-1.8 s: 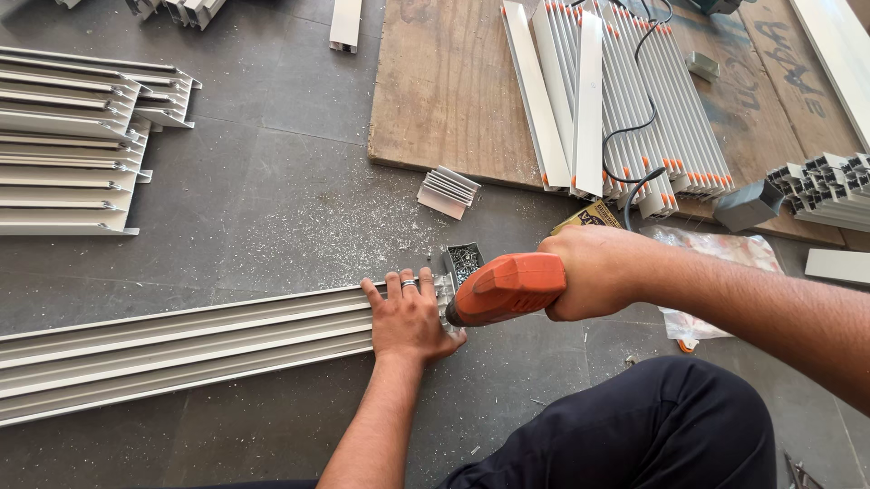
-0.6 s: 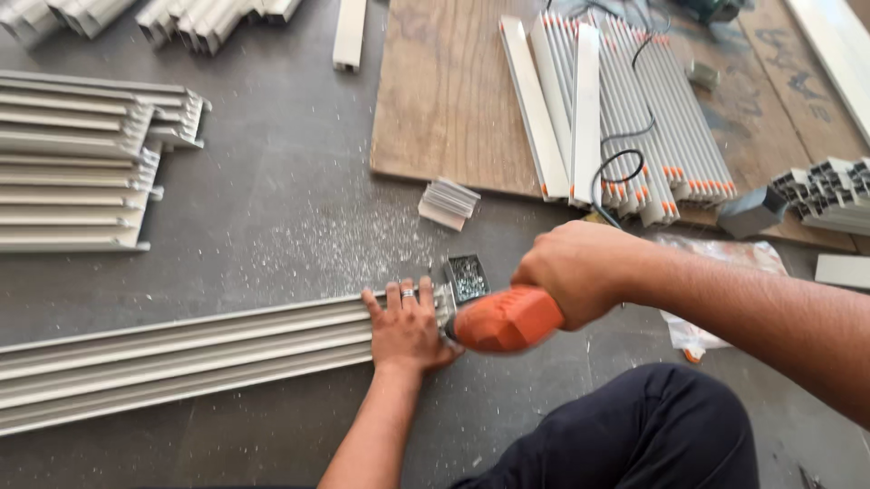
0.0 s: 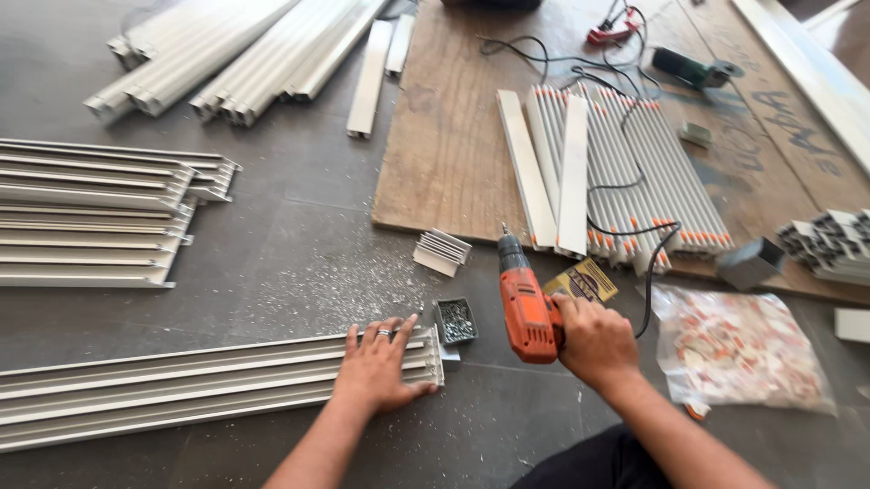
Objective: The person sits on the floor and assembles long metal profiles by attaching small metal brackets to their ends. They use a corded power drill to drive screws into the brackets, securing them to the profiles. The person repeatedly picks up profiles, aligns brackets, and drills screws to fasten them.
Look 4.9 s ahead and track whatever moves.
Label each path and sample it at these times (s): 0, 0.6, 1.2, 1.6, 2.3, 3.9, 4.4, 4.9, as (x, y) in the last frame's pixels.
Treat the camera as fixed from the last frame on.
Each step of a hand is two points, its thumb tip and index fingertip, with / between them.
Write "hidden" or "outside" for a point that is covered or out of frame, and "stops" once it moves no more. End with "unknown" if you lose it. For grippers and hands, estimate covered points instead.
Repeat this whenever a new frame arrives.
orange corded drill: (527, 312) (510, 307) (523, 310) stops
long ribbed metal profile: (217, 384) outside (111, 392) (82, 402) outside hidden hidden hidden
silver rectangular metal block: (450, 356) (450, 356) (450, 356) (450, 356) (450, 356) (417, 357) hidden hidden
left hand: (437, 390)/(411, 314) (246, 335)/(184, 332) (201, 338)/(121, 369) (215, 365)/(167, 417) (87, 341)/(124, 334) (437, 387)/(414, 366) unknown
right hand: (561, 326)/(558, 300) (542, 312)/(539, 296) (553, 339)/(550, 300) (466, 385)/(453, 313) (456, 309)/(462, 219) (449, 326)/(450, 319) (515, 366)/(517, 355) (543, 368)/(551, 352)

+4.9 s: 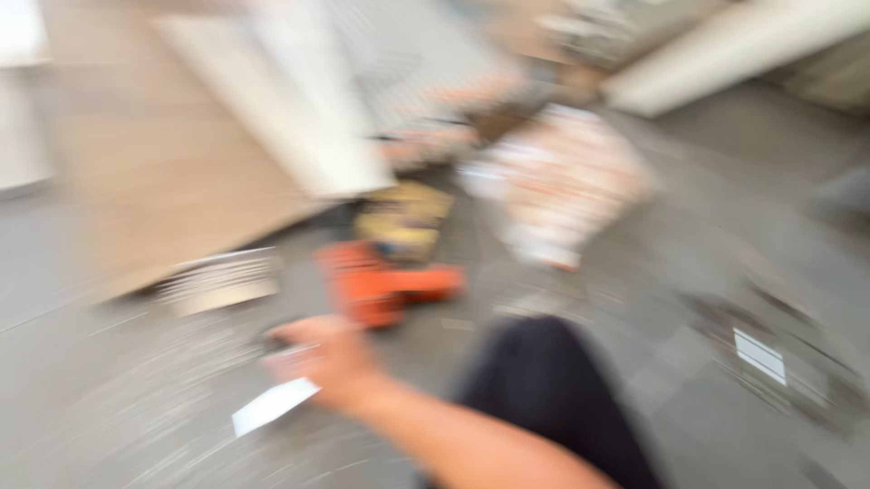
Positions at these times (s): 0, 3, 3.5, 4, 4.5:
silver rectangular metal block: hidden hidden outside (189, 468) (196, 466)
right hand: (271, 366)/(274, 338) outside outside/(144, 475) (224, 454)/(219, 449) (201, 471)/(193, 462)

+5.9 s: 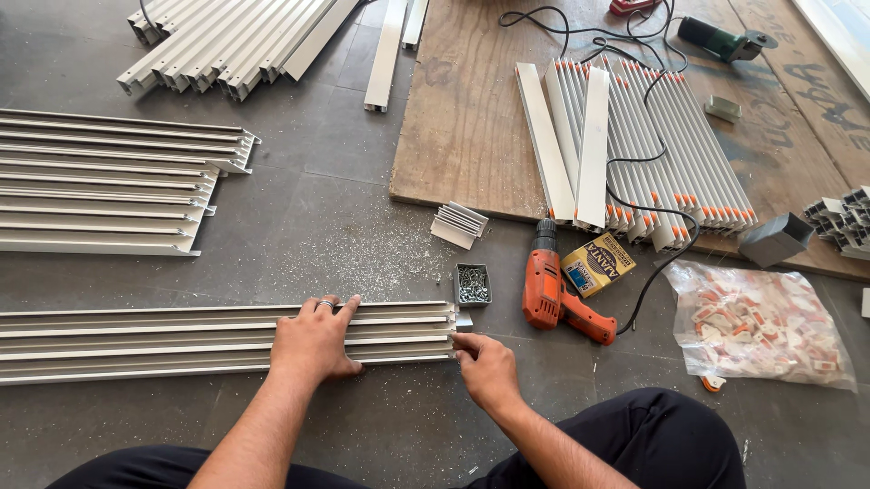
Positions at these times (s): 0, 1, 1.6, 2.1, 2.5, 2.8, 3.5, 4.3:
right hand: (460, 351)/(456, 334) (468, 359)/(445, 337) (459, 374)/(436, 337) (471, 335)/(469, 320) (456, 338)/(458, 332) (454, 332)/(458, 329) (462, 345)/(454, 329) (468, 366)/(442, 331)

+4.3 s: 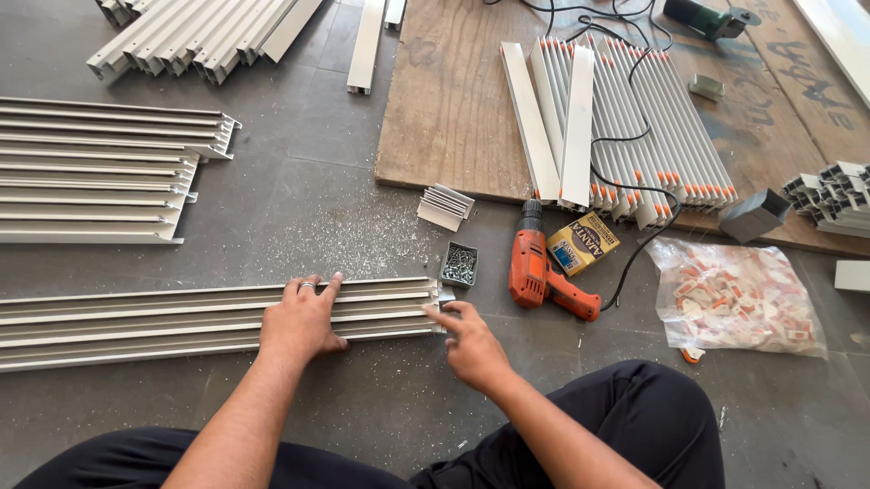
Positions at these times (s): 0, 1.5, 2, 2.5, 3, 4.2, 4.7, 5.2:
long ribbed metal profile: (217, 322) (213, 324) (212, 320) (209, 328) (208, 329) (198, 323) (206, 324) (201, 333)
small white metal bracket: hidden hidden hidden hidden hidden (458, 198) (471, 269) (442, 272)
right hand: (454, 344)/(428, 310) (459, 321)/(442, 281) (435, 330)/(439, 285) (469, 338)/(467, 287) (444, 307)/(447, 291) (452, 214)/(460, 210) (467, 271)/(467, 264) (442, 283)/(453, 286)

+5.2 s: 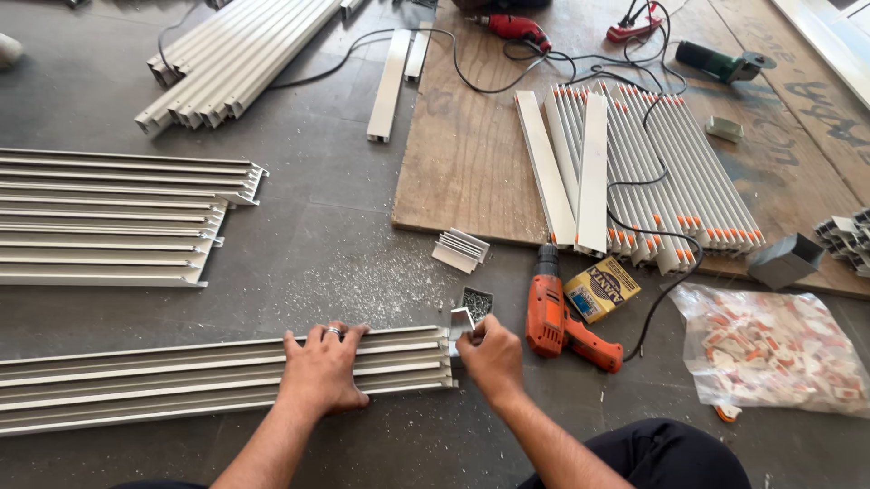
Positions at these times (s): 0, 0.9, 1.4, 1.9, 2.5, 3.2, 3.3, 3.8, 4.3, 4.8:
long ribbed metal profile: (224, 379) (233, 376) (236, 375) (239, 375) (250, 374) (259, 373) stops
small white metal bracket: (462, 321) (470, 353) (460, 351) (448, 353) stops
left hand: (361, 404)/(362, 325) (364, 400)/(362, 322) (365, 400)/(362, 323) (362, 400)/(362, 325) (438, 401)/(419, 317) (460, 387)/(443, 323) (460, 388)/(442, 323) (459, 399)/(441, 318) (463, 396)/(442, 318) (456, 391)/(439, 314)
right hand: (463, 332)/(474, 335) (467, 361)/(476, 346) (451, 365)/(469, 344) (442, 364)/(453, 348) (489, 348)/(496, 337) (473, 351)/(478, 350) (473, 353)/(478, 353) (478, 361)/(481, 355) (489, 359)/(492, 354) (462, 354)/(455, 343)

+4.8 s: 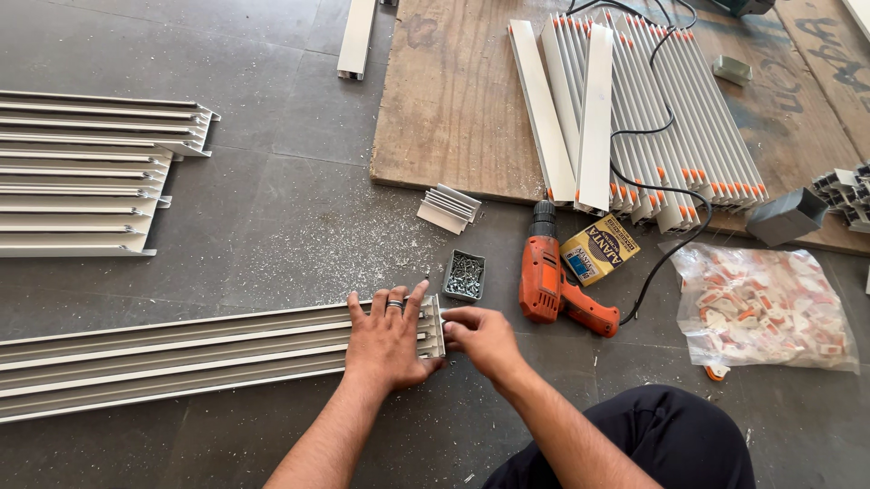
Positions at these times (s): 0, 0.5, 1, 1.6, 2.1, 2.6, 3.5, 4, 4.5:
orange corded drill: (541, 277) (541, 277) (541, 277) (562, 349) (565, 358) (565, 358) (565, 358) (570, 367) (589, 317)
long ribbed metal profile: (220, 356) (221, 355) (217, 356) (226, 354) (232, 352) (232, 350) (237, 349) (243, 347) (228, 358)
small screw: hidden hidden hidden hidden hidden (500, 257) (491, 277) (489, 276) (526, 208)
right hand: (446, 325)/(438, 312) (450, 322)/(438, 313) (482, 262)/(480, 253) (529, 329)/(553, 273) (468, 282)/(470, 278) (500, 248)/(507, 249) (487, 277)/(489, 266) (622, 378)/(576, 329) (609, 332)/(603, 295)

